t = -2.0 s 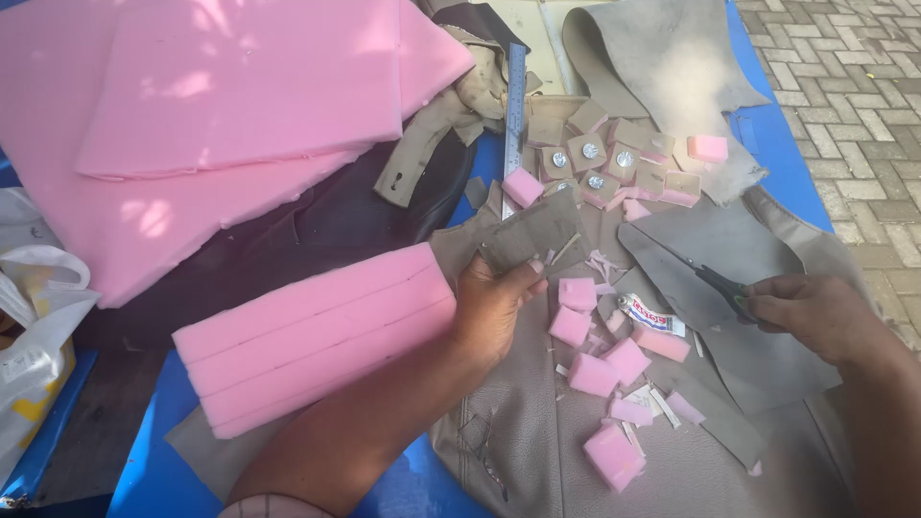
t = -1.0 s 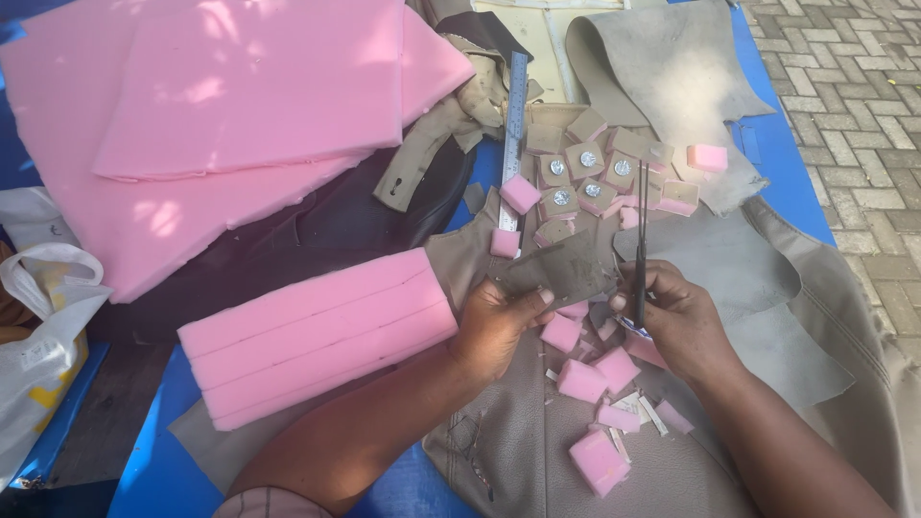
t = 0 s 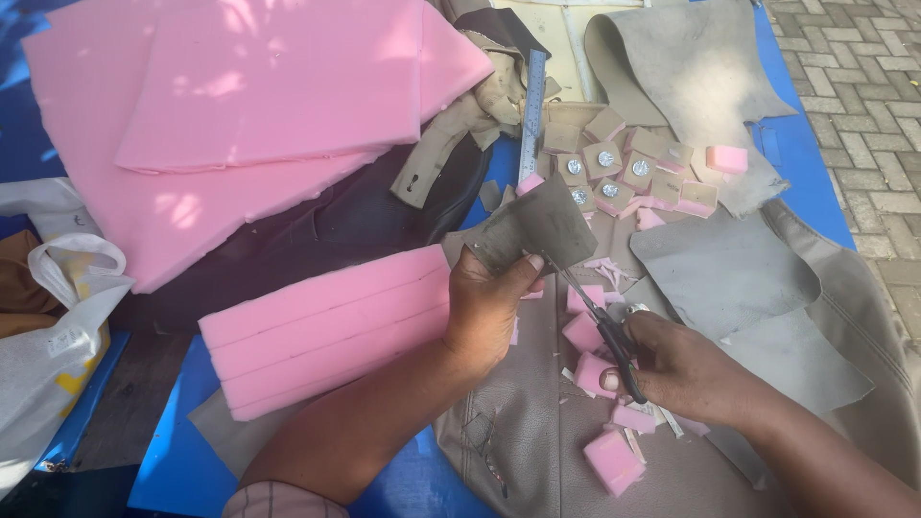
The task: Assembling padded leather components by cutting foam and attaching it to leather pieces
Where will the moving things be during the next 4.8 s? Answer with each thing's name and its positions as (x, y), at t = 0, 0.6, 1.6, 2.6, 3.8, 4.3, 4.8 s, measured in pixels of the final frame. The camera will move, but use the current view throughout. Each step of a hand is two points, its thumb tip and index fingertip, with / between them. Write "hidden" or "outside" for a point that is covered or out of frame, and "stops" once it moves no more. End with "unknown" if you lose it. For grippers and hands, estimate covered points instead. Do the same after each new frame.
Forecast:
gray-beige leather strip: (532, 233) (550, 251) (559, 254) (575, 268) (584, 278) (581, 294) (583, 301)
left hand: (537, 256)/(522, 233) (554, 275)/(538, 238) (558, 275)/(554, 242) (569, 287)/(554, 250) (578, 293)/(555, 311) (573, 284)/(564, 288) (567, 287)/(562, 302)
right hand: (601, 377)/(639, 367) (584, 379)/(595, 368) (585, 376)/(582, 362) (588, 384)/(604, 381) stops

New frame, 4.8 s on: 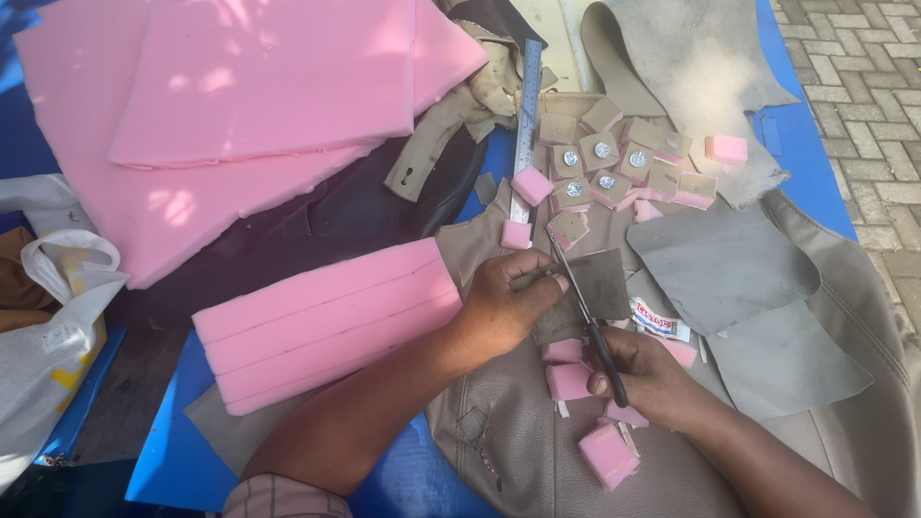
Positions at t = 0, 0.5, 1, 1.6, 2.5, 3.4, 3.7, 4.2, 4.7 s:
black-handled scissors: (584, 308) (586, 307) (583, 304) (588, 315) (723, 286) (758, 292) (752, 293) (747, 309) (709, 301)
gray-beige leather strip: (578, 294) (573, 306) (560, 325) (562, 344) (539, 338) stops
small gray-beige leather patch: hidden hidden hidden hidden (614, 313) (629, 327) (626, 328) (631, 348) (602, 339)
left hand: (562, 279)/(557, 294) (571, 292)/(572, 300) (569, 291)/(548, 299) (577, 312)/(585, 307) (572, 281)/(584, 294) (572, 287)/(576, 306) (572, 291)/(591, 297) (608, 340)/(613, 287) (578, 313)/(604, 289)
right hand: (588, 380)/(601, 375) (598, 381)/(603, 376) (626, 393)/(619, 394) (640, 403)/(618, 402) (622, 328)/(640, 307) (643, 329)/(659, 305) (639, 330)/(657, 308) (635, 349)/(647, 325) (622, 345)/(634, 328)

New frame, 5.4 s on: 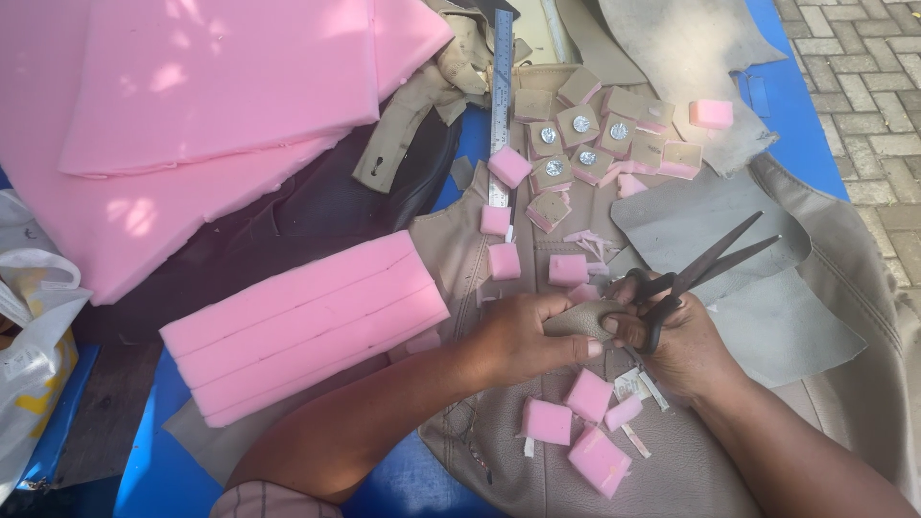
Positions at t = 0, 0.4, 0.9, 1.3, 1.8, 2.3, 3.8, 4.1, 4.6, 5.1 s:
black-handled scissors: (688, 279) (608, 295) (578, 307) (574, 306) (571, 306) (573, 309) (597, 282) (585, 290) (573, 291) (563, 294)
small gray-beige leather patch: (583, 319) (520, 236) (540, 265) (533, 262) (532, 269) (546, 275) (516, 251) (511, 251) (515, 256) (505, 247)
left hand: (594, 341)/(583, 326) (522, 255)/(532, 246) (536, 281)/(541, 287) (536, 286)/(542, 287) (543, 294)/(548, 295) (542, 291)/(534, 313) (538, 264)/(534, 247) (529, 260)/(525, 240) (525, 260)/(513, 241) (525, 258)/(509, 233)
right hand: (598, 326)/(611, 311) (598, 364)/(610, 354) (591, 378)/(624, 357) (588, 370)/(619, 361) (588, 375)/(627, 361) (589, 379)/(618, 367) (594, 353)/(604, 346) (580, 362)/(602, 354) (567, 362)/(586, 349) (563, 367)/(598, 349)

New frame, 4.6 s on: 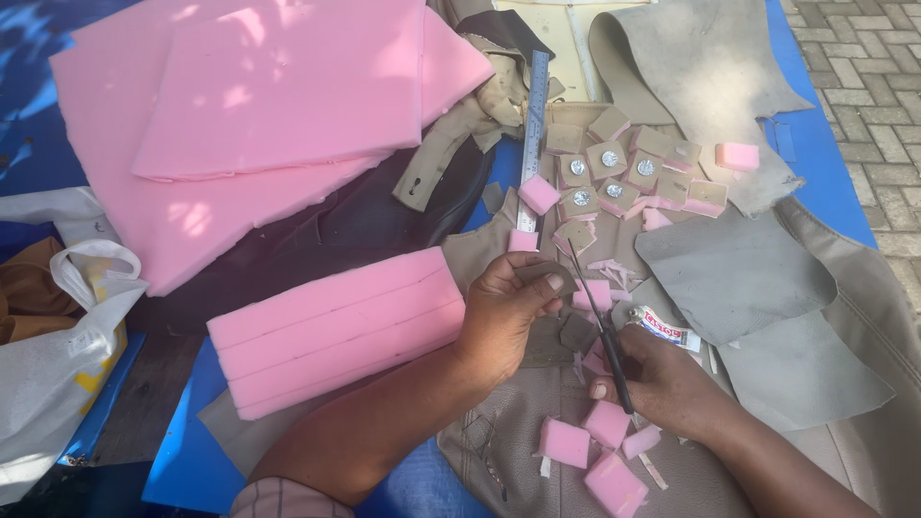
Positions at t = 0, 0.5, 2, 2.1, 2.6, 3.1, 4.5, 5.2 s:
small gray-beige leather patch: (545, 278) (536, 269) (545, 284) (543, 283) (549, 286) (555, 298) (567, 313) (564, 327)
left hand: (555, 282)/(544, 264) (555, 280)/(541, 255) (569, 296)/(550, 256) (566, 292)/(545, 251) (568, 298)/(552, 259) (564, 292)/(546, 260) (569, 291)/(566, 293) (567, 300)/(561, 309)
right hand: (590, 386)/(609, 375) (586, 390)/(621, 376) (584, 389)/(622, 375) (584, 387)/(630, 376) (584, 383)/(617, 373) (584, 387)/(622, 375) (586, 387)/(601, 374) (586, 392)/(599, 379)

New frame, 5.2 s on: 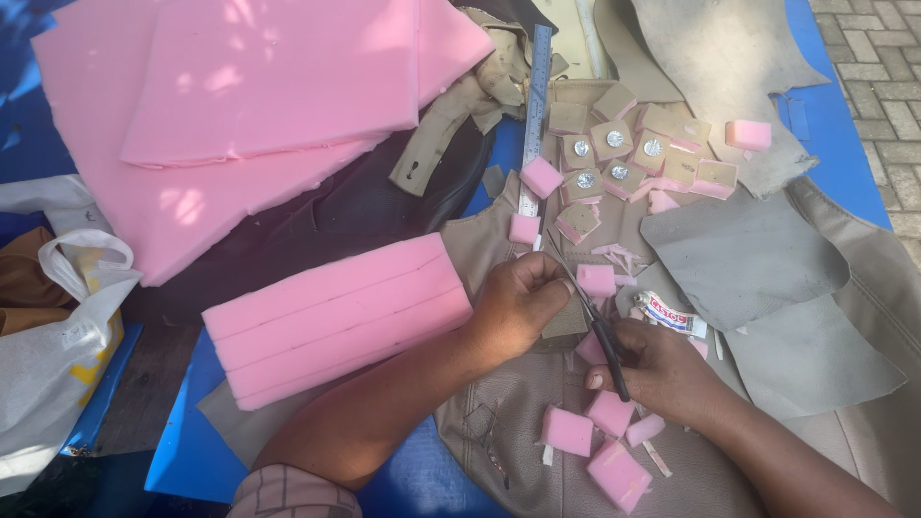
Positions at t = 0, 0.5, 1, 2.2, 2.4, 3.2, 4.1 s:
black-handled scissors: (590, 308) (682, 253) (668, 255) (646, 239) stops
small gray-beige leather patch: (564, 314) (579, 280) (594, 302) (599, 326) (598, 344) hidden (593, 354)
crumpled glue tube: (669, 314) (669, 314) (669, 314) (669, 314) (652, 312) (669, 350) (645, 288)
pink foam cube: (567, 430) (567, 430) (567, 430) (567, 430) (567, 430) (601, 333) (593, 242)
left hand: (567, 286)/(561, 295) (561, 263)/(565, 258) (582, 288)/(581, 285) (583, 308)/(605, 298) (587, 329)/(607, 312) (617, 357)/(617, 305) (583, 252)/(599, 225)
right hand: (586, 379)/(599, 366) (671, 309)/(699, 290) (691, 307)/(721, 281) (682, 291)/(672, 286) (662, 314)/(654, 292) (669, 358)/(685, 346) (654, 270)/(654, 265)

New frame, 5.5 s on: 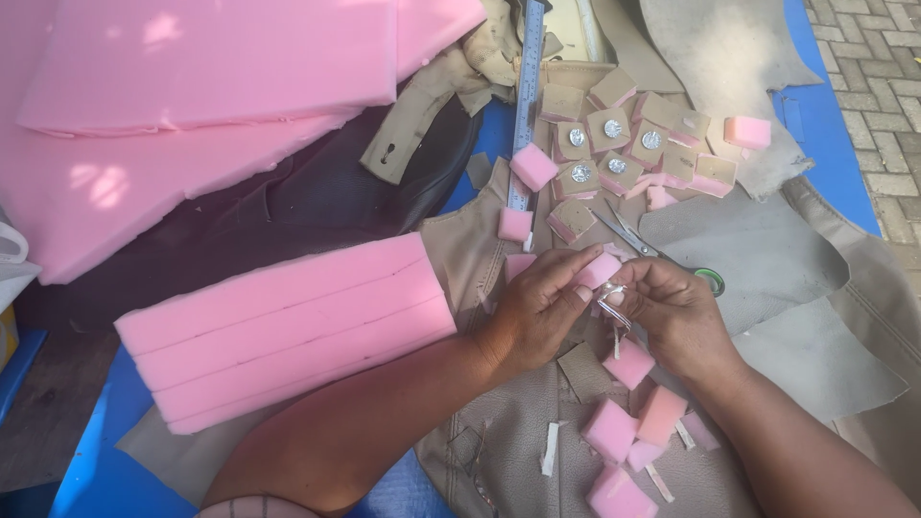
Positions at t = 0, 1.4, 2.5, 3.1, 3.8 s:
crumpled glue tube: (612, 301) (618, 296) (628, 286) (621, 289) (636, 291)
pink foam cube: (597, 270) (583, 274) (582, 266) (589, 280) (581, 286)
left hand: (583, 283)/(600, 242) (565, 269)/(586, 242) (571, 265)/(576, 238) (574, 293)/(590, 247) (568, 293)/(599, 261)
right hand: (602, 293)/(605, 287) (603, 292)/(616, 280) (601, 301)/(614, 262) (618, 283)/(615, 275) (630, 284)/(625, 276)

